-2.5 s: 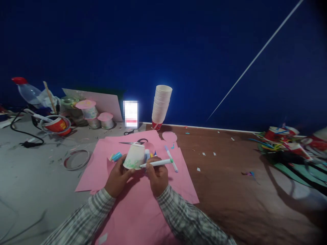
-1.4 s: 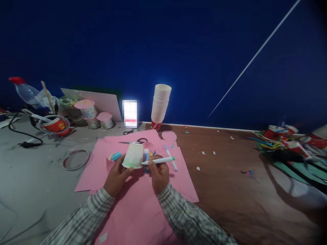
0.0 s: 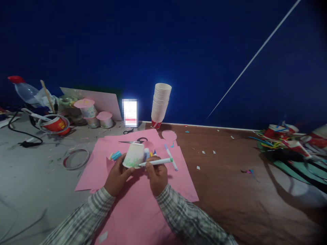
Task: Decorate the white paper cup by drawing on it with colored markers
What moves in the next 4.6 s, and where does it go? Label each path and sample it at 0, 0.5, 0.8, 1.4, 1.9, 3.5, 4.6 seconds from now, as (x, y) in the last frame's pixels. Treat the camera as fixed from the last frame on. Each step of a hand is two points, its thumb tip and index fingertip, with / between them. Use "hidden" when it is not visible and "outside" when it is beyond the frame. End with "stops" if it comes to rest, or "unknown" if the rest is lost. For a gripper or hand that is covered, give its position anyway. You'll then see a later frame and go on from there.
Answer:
white marker with green end: (156, 162) (155, 163) (157, 162) (157, 161) (156, 162) (153, 173) (151, 173)
left hand: (135, 168)/(131, 153) (136, 169)/(132, 154) (136, 169)/(131, 154) (134, 167)/(130, 153) (133, 167)/(129, 153) (128, 163)/(132, 152) (131, 166)/(135, 154)
right hand: (148, 163)/(147, 164) (146, 164)/(145, 166) (148, 163)/(147, 164) (149, 161)/(148, 162) (149, 162)/(147, 163) (147, 168)/(146, 159) (144, 172)/(142, 161)

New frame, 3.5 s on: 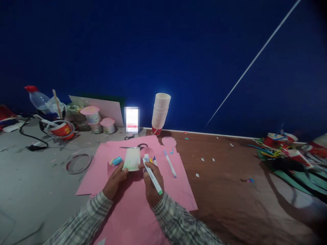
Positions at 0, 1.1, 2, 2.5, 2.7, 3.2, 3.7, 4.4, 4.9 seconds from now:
white marker with green end: (153, 178) (151, 178) (153, 176) (154, 174) (154, 174) (152, 172) (152, 173) (154, 173) (155, 172)
left hand: (128, 168)/(133, 157) (132, 170)/(136, 159) (133, 172)/(136, 161) stops
right hand: (147, 173)/(146, 164) (144, 177)/(142, 166) (148, 173)/(142, 167) (149, 173)/(143, 167) (149, 173)/(145, 166) (148, 171)/(142, 167) (148, 172)/(142, 169) (150, 171)/(144, 168) (151, 170)/(145, 168)

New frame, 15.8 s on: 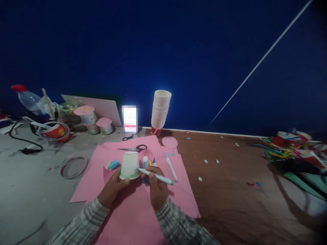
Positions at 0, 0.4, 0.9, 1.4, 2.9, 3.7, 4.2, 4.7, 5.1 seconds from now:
white marker with green end: (156, 176) (155, 176) (154, 176) (155, 175) (154, 176) (158, 174) (158, 182) (151, 186) (147, 191)
right hand: (152, 173)/(146, 170) (151, 173)/(145, 171) (149, 173)/(144, 170) (150, 171)/(145, 169) (149, 173)/(144, 171) (154, 171)/(149, 167) (150, 175)/(148, 167) (143, 184)/(144, 170) (140, 187)/(140, 175)

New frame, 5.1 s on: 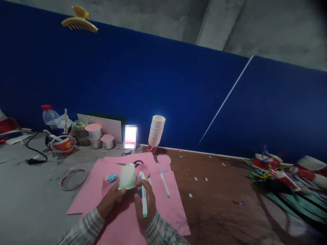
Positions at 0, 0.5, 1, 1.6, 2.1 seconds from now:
white paper cup with green drawing: (128, 177) (127, 175) (122, 172) (124, 175) (125, 177)
white marker with green end: (144, 197) (155, 184) (155, 185) (146, 189) (142, 192)
left hand: (127, 190)/(132, 178) (126, 186)/(129, 174) (109, 178)/(128, 175) stops
right hand: (138, 194)/(140, 182) (149, 181)/(152, 172) (149, 182)/(148, 174) (140, 188)/(140, 177) (135, 191)/(135, 179)

